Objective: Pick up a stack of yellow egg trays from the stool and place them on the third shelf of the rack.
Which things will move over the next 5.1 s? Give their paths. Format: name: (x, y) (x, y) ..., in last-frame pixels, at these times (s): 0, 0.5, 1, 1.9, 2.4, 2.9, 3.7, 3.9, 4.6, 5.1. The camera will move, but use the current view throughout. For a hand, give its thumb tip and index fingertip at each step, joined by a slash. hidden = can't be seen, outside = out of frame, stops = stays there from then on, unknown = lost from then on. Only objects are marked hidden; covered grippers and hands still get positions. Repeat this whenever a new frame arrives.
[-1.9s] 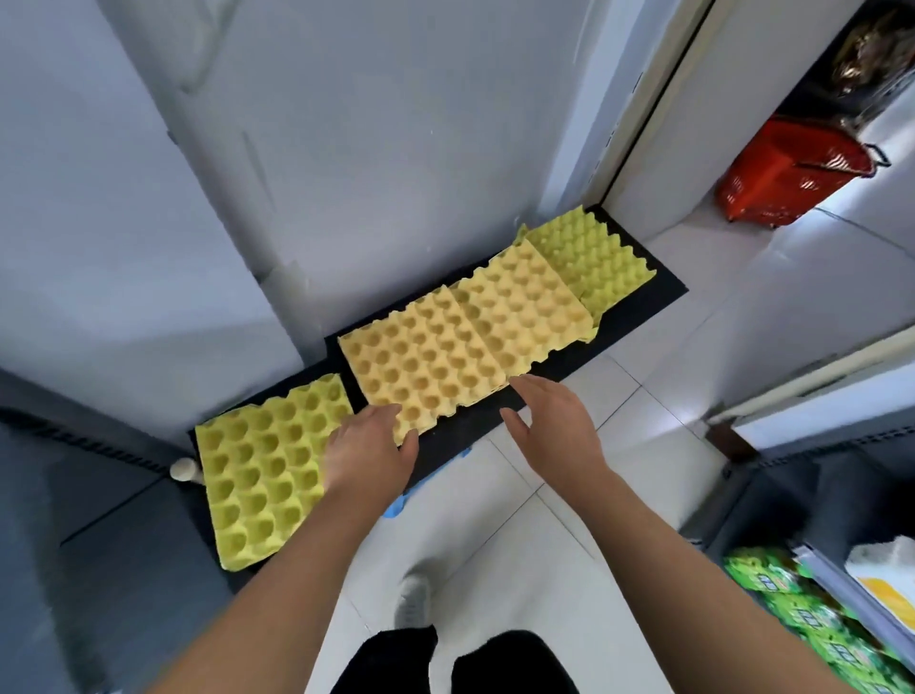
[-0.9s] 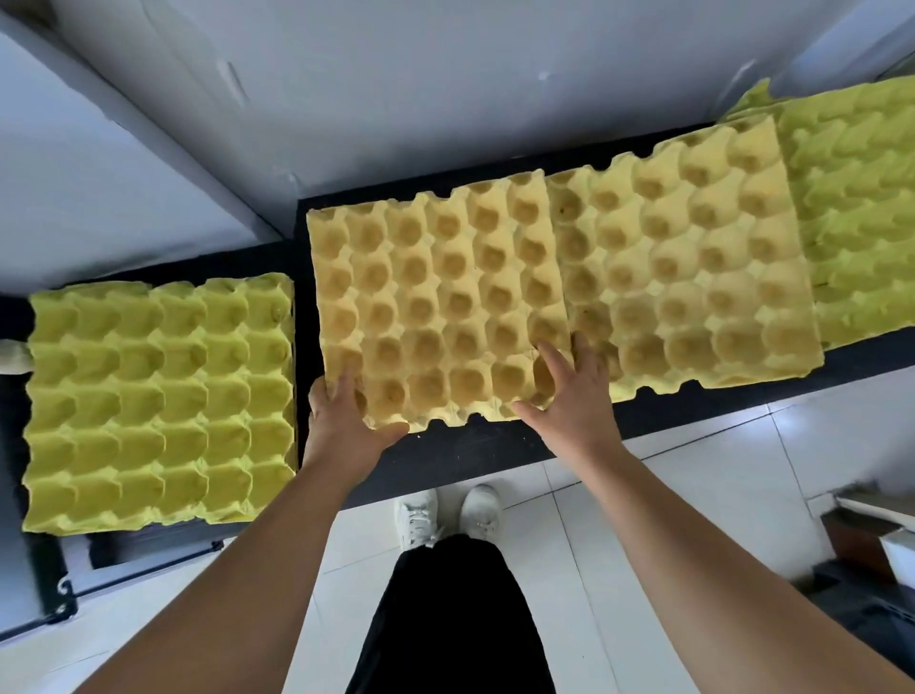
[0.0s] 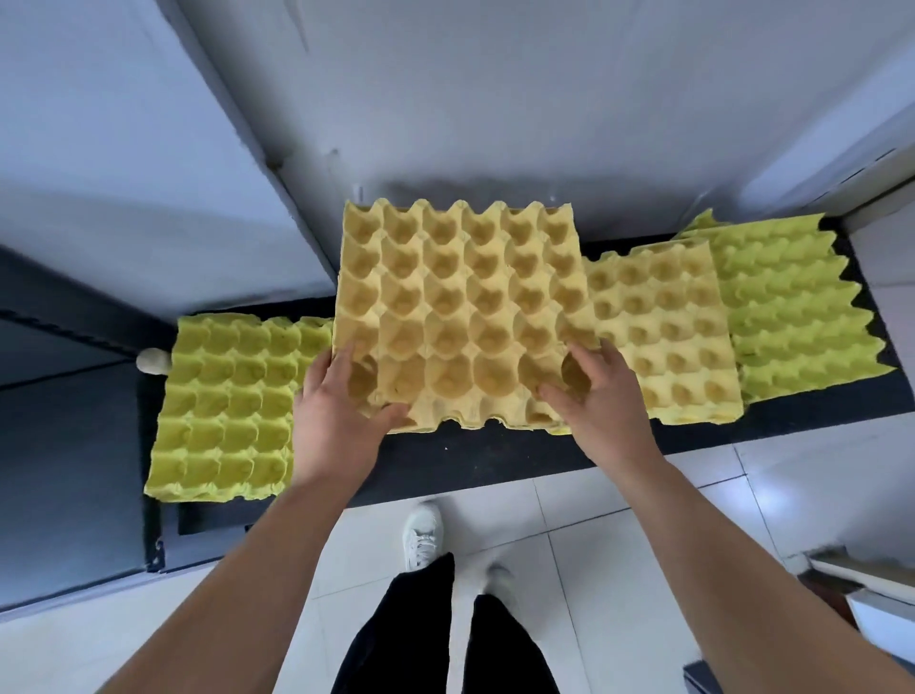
tan-yellow egg tray stack: (460, 315) (336, 446) outside hidden hidden outside outside stops
left hand: (404, 405)/(354, 337) outside/(83, 666) unknown
right hand: (537, 384)/(563, 339) (502, 572)/(519, 454) unknown

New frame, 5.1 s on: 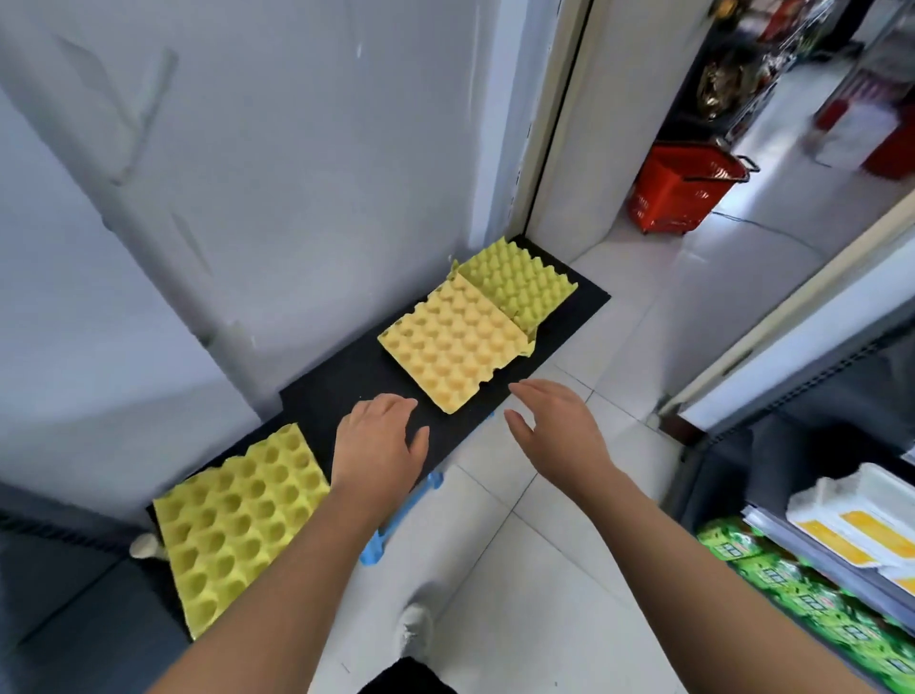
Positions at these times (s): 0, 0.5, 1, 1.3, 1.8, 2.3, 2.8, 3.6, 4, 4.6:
tan-yellow egg tray stack: (453, 342) (453, 342) (452, 336) (446, 347) (440, 343) (403, 335) (288, 411) outside outside outside
left hand: (423, 417)/(411, 388) (473, 346)/(454, 331) (472, 375)/(434, 362) (472, 394)/(430, 379) (452, 373)/(401, 365) (450, 369)/(382, 369) (411, 480)/(309, 518) outside outside outside
right hand: (510, 404)/(511, 377) (534, 320)/(533, 303) (511, 336)/(507, 312) (503, 350)/(498, 322) (493, 342)/(490, 315) (486, 321)/(473, 285) (441, 388)/(404, 328) outside outside outside

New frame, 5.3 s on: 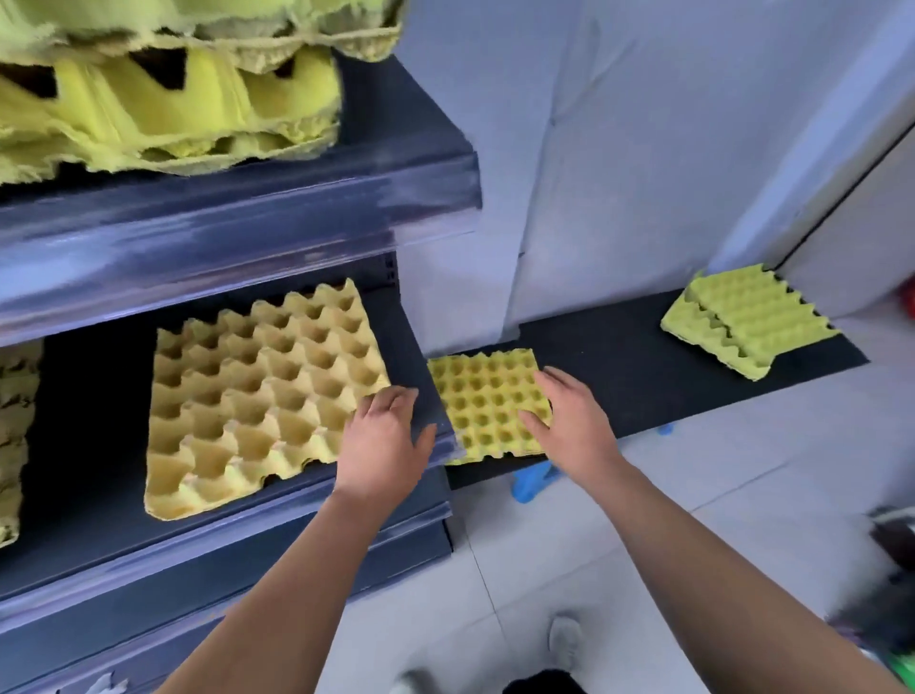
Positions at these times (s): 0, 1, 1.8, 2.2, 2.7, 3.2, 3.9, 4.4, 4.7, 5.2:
yellow-green egg tray stack: (489, 403) (489, 403) (491, 394) (506, 390) (554, 368) (561, 322) (324, 353) (306, 369) stops
left hand: (429, 423)/(410, 388) (513, 438)/(485, 414) (486, 453)/(447, 420) (507, 445)/(469, 417) (570, 418)/(514, 392) (603, 402)/(519, 374) (319, 434)/(219, 399) (291, 452)/(206, 414) (320, 417)/(278, 386) (588, 369)/(579, 345)
right hand: (521, 408)/(532, 370) (575, 416)/(573, 394) (540, 437)/(540, 409) (555, 427)/(555, 397) (617, 395)/(612, 370) (652, 353)/(641, 313) (411, 375)/(420, 335) (384, 400)/(402, 361) (418, 378)/(426, 344) (672, 351)/(676, 331)

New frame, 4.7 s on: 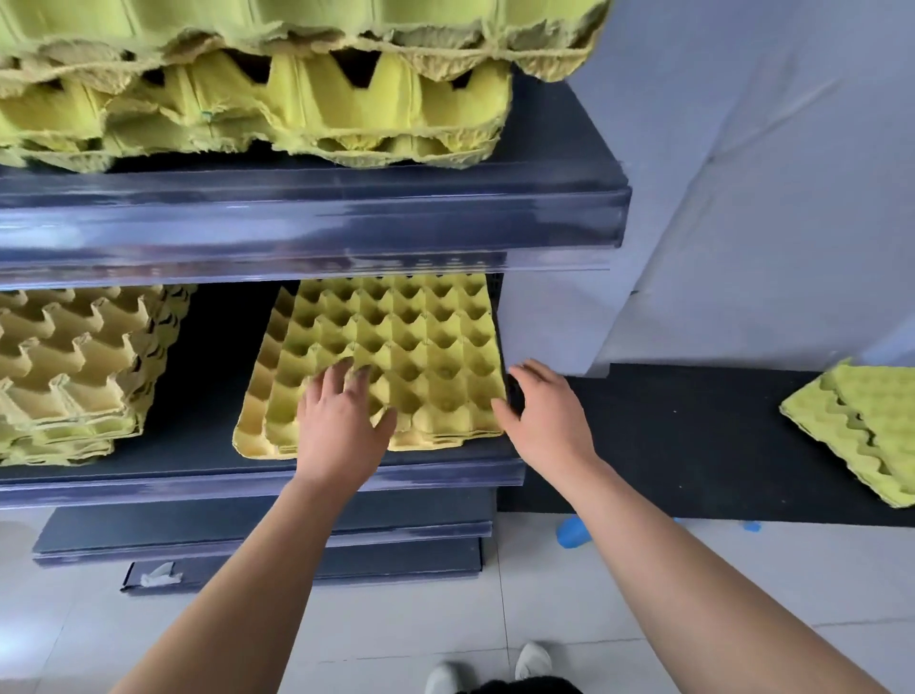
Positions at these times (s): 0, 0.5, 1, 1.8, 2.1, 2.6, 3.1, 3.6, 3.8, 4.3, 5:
yellow-green egg tray stack: (882, 415) (882, 415) (882, 415) (882, 415) (882, 415) (898, 426) outside outside outside (898, 329) (595, 351)
left hand: (394, 406)/(365, 365) (684, 439)/(679, 410) outside outside outside outside/(902, 433) outside/(914, 416) outside outside outside (665, 460)/(555, 437)
right hand: (496, 396)/(512, 363) (796, 448)/(809, 426) outside outside outside outside outside outside outside outside (698, 375)/(672, 325)

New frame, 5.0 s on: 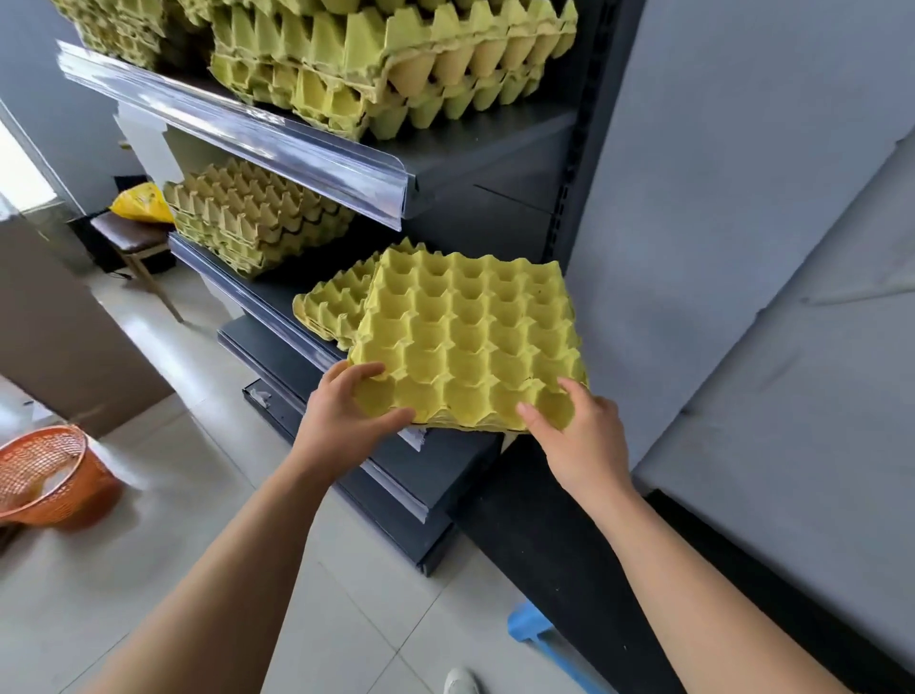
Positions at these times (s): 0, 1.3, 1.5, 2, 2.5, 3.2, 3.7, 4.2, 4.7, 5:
yellow-green egg tray stack: (466, 341) (369, 269) (359, 267) (275, 290) stops
left hand: (418, 411)/(389, 367) (339, 309)/(336, 273) (348, 306)/(347, 271) (514, 436)/(525, 423) outside/(861, 677) outside outside outside outside/(902, 598) outside/(766, 575)
right hand: (521, 402)/(559, 372) (388, 332)/(455, 334) (393, 337)/(450, 334) (588, 503)/(628, 492) outside outside outside outside outside outside

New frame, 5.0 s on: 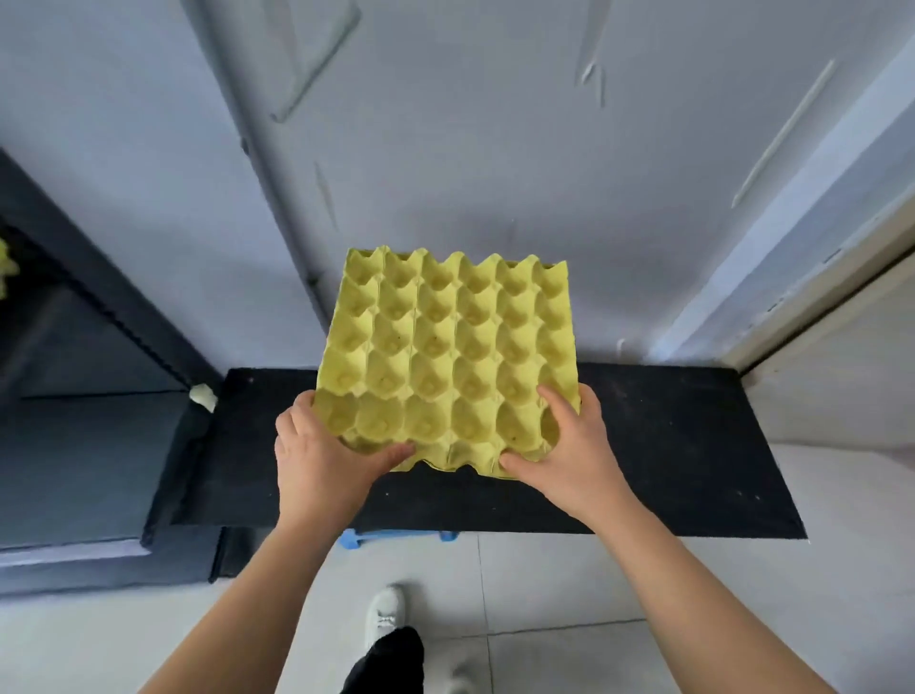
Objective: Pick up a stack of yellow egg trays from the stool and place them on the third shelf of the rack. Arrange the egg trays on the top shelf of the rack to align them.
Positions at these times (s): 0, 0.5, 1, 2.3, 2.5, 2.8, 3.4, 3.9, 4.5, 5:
yellow-green egg tray stack: (450, 361) (83, 388) outside outside stops
left hand: (418, 448)/(319, 389) outside outside outside outside outside unknown
right hand: (498, 457)/(536, 380) (84, 527)/(157, 382) outside outside outside outside unknown

